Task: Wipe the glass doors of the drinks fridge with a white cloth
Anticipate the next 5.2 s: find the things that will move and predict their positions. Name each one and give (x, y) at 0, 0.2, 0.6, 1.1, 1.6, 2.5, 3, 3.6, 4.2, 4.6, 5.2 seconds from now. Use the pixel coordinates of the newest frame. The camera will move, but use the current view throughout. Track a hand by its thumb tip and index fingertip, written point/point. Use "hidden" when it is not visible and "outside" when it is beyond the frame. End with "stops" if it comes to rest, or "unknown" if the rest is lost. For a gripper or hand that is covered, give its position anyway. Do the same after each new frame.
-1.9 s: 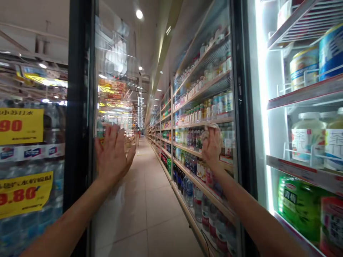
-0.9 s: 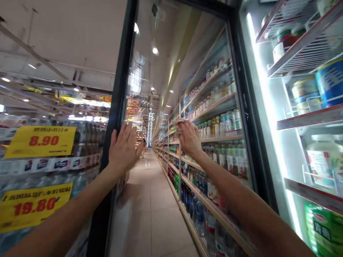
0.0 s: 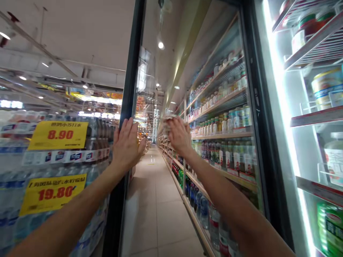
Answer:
white cloth: (170, 124) (168, 142) (184, 155) (247, 161) (235, 174) (219, 218) (204, 237) (176, 238) (131, 240) (145, 213) (176, 232)
left hand: (144, 139)/(138, 122) (151, 144)/(146, 127) (168, 159)/(167, 142) (175, 179)/(175, 162) (182, 203)/(184, 185) (184, 246)/(187, 224) outside/(182, 244) outside/(143, 251) outside outside/(123, 250) (152, 236)/(149, 214)
right hand: (166, 138)/(163, 127) (175, 146)/(171, 136) (196, 158)/(192, 147) (235, 170)/(239, 158) (226, 189)/(229, 176) (219, 232)/(221, 217) (212, 253)/(209, 236) outside/(173, 248) outside/(129, 249) (146, 241)/(141, 230) (183, 232)/(177, 222)

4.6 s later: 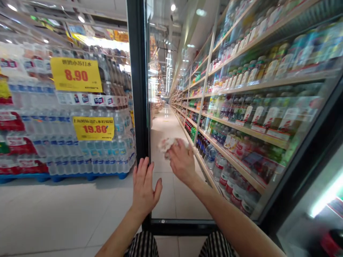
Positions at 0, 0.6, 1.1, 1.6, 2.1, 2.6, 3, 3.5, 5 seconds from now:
white cloth: (169, 146) (197, 163) (215, 149) (244, 140) (273, 163) (296, 136) (289, 119) (210, 120) (191, 95)
left hand: (158, 179)/(154, 164) (177, 162)/(174, 145) (189, 163)/(189, 147) (205, 159)/(207, 144) (221, 160)/(224, 146) (221, 151)/(227, 135) (206, 142)/(209, 124) (186, 138)/(186, 118) (180, 110)/(176, 85)
right hand: (171, 164)/(167, 156) (203, 164)/(198, 157) (215, 163)/(212, 155) (236, 158)/(236, 147) (268, 164)/(276, 154) (272, 149)/(284, 137) (263, 133)/(277, 119) (215, 130)/(214, 117) (202, 104)/(199, 89)

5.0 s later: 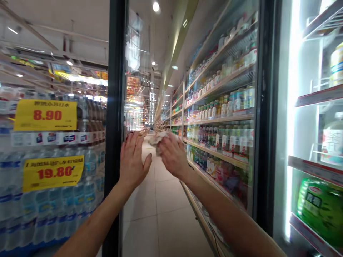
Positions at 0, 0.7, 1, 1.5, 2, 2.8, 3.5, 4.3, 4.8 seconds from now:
white cloth: (160, 139) (199, 132) (242, 127) (211, 125) (184, 124) (160, 155) (167, 206) (177, 224) (207, 187)
left hand: (150, 154)/(144, 136) (168, 148)/(163, 131) (170, 146)/(166, 129) (170, 146)/(166, 130) (163, 140)/(158, 122) (148, 168)/(141, 151) (155, 211)/(156, 193) (166, 236)/(169, 216) (184, 225)/(186, 206)
right hand: (170, 145)/(166, 134) (208, 141)/(206, 130) (235, 135)/(239, 125) (217, 134)/(216, 123) (194, 129)/(190, 119) (172, 155)/(163, 147) (178, 205)/(171, 199) (184, 222)/(178, 217) (206, 208)/(202, 200)

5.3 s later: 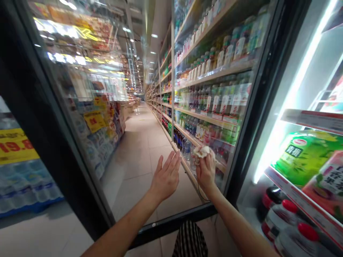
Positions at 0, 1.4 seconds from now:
left hand: (177, 173)/(181, 159) (159, 182)/(164, 167)
right hand: (200, 165)/(198, 156) (201, 163)/(203, 152)

